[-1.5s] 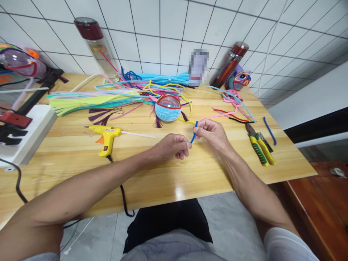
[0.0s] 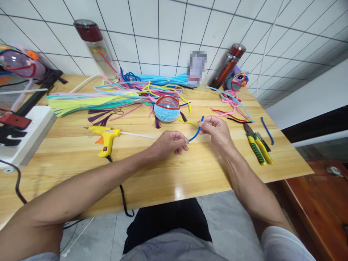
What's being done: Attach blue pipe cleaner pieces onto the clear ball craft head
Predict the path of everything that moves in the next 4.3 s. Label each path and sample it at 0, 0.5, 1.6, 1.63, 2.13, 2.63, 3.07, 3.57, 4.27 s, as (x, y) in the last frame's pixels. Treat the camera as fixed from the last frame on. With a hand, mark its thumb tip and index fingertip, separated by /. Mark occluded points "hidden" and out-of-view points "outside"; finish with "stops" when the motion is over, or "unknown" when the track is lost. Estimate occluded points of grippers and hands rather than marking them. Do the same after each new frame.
short blue pipe cleaner: (194, 137) (191, 133) (191, 134) (191, 134) (192, 127) (192, 129) (191, 130) (190, 120) (187, 107)
left hand: (188, 141)/(187, 145) (185, 131)/(179, 137) (184, 128)/(179, 134) (185, 128)/(179, 134) (183, 122)/(178, 128) (186, 127)/(184, 131) (185, 127)/(184, 134) (166, 110)/(163, 111) (172, 108)/(164, 100)
right hand: (195, 122)/(201, 124) (198, 121)/(201, 123) (199, 124)/(204, 127) (199, 124)/(204, 127) (198, 121)/(204, 123) (199, 120)/(204, 122) (186, 133)/(187, 131) (190, 124)/(192, 126) (184, 105)/(187, 109)

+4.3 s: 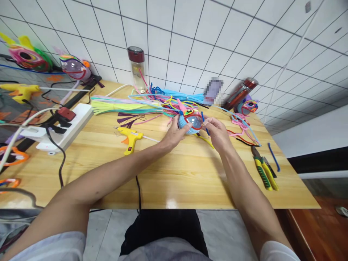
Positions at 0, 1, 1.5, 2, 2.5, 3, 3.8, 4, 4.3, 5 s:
short blue pipe cleaner: (205, 125) (206, 137) (201, 145) (201, 146) (198, 146) (197, 145) (194, 139) (194, 140) (191, 141) (188, 142)
decorated clear ball craft head: (190, 121) (191, 129) (185, 130) (186, 131) (186, 131) (185, 132) (186, 129) (186, 130) (187, 130) (189, 132)
left hand: (192, 123)/(184, 115) (196, 138)/(182, 118) (193, 139)/(179, 122) (193, 141)/(179, 123) (191, 138)/(180, 123) (187, 134)/(180, 123) (182, 129)/(179, 120) (182, 129)/(179, 119) (183, 130)/(180, 120) (185, 130)/(183, 118)
right hand: (202, 123)/(204, 126) (207, 140)/(208, 142) (196, 141)/(197, 147) (196, 145)/(197, 150) (195, 145)/(196, 150) (196, 145)/(197, 147) (205, 136)/(205, 135) (206, 134)/(205, 135) (202, 133)/(202, 137) (201, 133)/(203, 135)

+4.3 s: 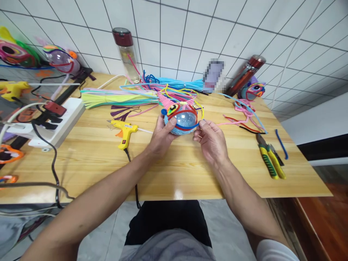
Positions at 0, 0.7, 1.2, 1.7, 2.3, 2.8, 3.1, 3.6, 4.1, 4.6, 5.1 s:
left hand: (176, 118)/(175, 108) (178, 117)/(178, 106) (178, 117)/(178, 105) (179, 119)/(177, 108) (179, 120)/(174, 109) (180, 121)/(172, 112) (181, 122)/(171, 112) (181, 123)/(172, 111) (174, 121)/(179, 108) (172, 120)/(180, 115) (175, 121)/(183, 114)
right hand: (198, 120)/(200, 126) (198, 121)/(201, 123) (191, 127)/(199, 122) (191, 128)/(199, 122) (192, 126)/(198, 121) (189, 127)/(197, 121) (188, 127)/(197, 121) (190, 127)/(198, 119) (189, 135)/(203, 119) (188, 139)/(202, 120) (191, 136)/(203, 122)

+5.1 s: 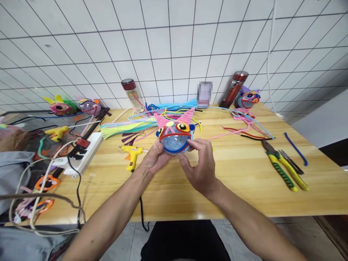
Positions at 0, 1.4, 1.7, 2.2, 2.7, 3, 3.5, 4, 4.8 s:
short blue pipe cleaner: (175, 152) (178, 148) (179, 149) (181, 148) (183, 147) (181, 146) (181, 146) (182, 147) (175, 150)
left hand: (164, 143)/(176, 134) (169, 141)/(172, 126) (170, 141)/(174, 129) (172, 141)/(171, 132) (172, 142)/(169, 132) (172, 141)/(169, 132) (172, 141)/(169, 133) (173, 142)/(168, 132) (161, 143)/(171, 130)
right hand: (181, 154)/(186, 141) (186, 146)/(192, 138) (186, 145)/(192, 138) (187, 143)/(193, 137) (187, 142)/(193, 136) (186, 142)/(192, 136) (181, 144)/(191, 136) (182, 144)/(191, 136) (176, 155)/(183, 137)

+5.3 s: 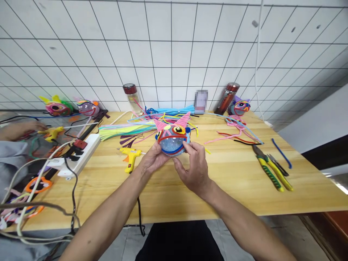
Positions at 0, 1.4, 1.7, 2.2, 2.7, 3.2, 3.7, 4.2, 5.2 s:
short blue pipe cleaner: (172, 153) (175, 153) (175, 153) (176, 152) (176, 153) (177, 151) (179, 148) (181, 148) (183, 149)
left hand: (163, 144)/(172, 136) (168, 146)/(175, 135) (168, 146)/(174, 133) (169, 145)/(174, 133) (170, 146)/(175, 134) (170, 146)/(172, 133) (172, 144)/(170, 136) (172, 144)/(169, 136) (178, 147)/(170, 132)
right hand: (175, 157)/(183, 140) (181, 150)/(187, 143) (183, 150)/(187, 144) (185, 148)/(188, 142) (184, 149)/(188, 143) (185, 148)/(189, 141) (184, 144)/(188, 139) (184, 145)/(189, 140) (186, 147)/(188, 141)

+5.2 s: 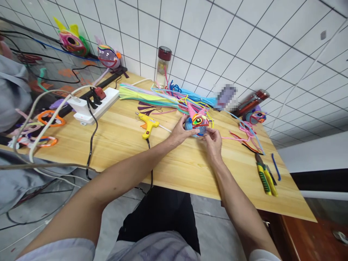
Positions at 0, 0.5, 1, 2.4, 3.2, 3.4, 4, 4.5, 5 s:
short blue pipe cleaner: (201, 135) (202, 136) (202, 136) (202, 151) (206, 144) (207, 144) (213, 151) (210, 150) (213, 144)
yellow and green pliers: (265, 175) (265, 175) (265, 175) (264, 171) (270, 162) (259, 158) (236, 159) (222, 154) (232, 154)
left hand: (201, 131)/(192, 115) (200, 135)/(192, 116) (195, 134)/(191, 118) (215, 146)/(211, 149) (212, 145)/(206, 148) (211, 145)/(204, 148) (229, 149)/(222, 152) (228, 144)/(223, 146) (216, 143)/(212, 148)
right hand: (204, 134)/(206, 130) (204, 133)/(207, 131) (201, 139)/(202, 136) (259, 172)/(269, 174) (279, 165)/(264, 164) (255, 157)/(245, 155) (237, 159)/(226, 167) (214, 160)/(211, 156) (224, 160)/(217, 157)

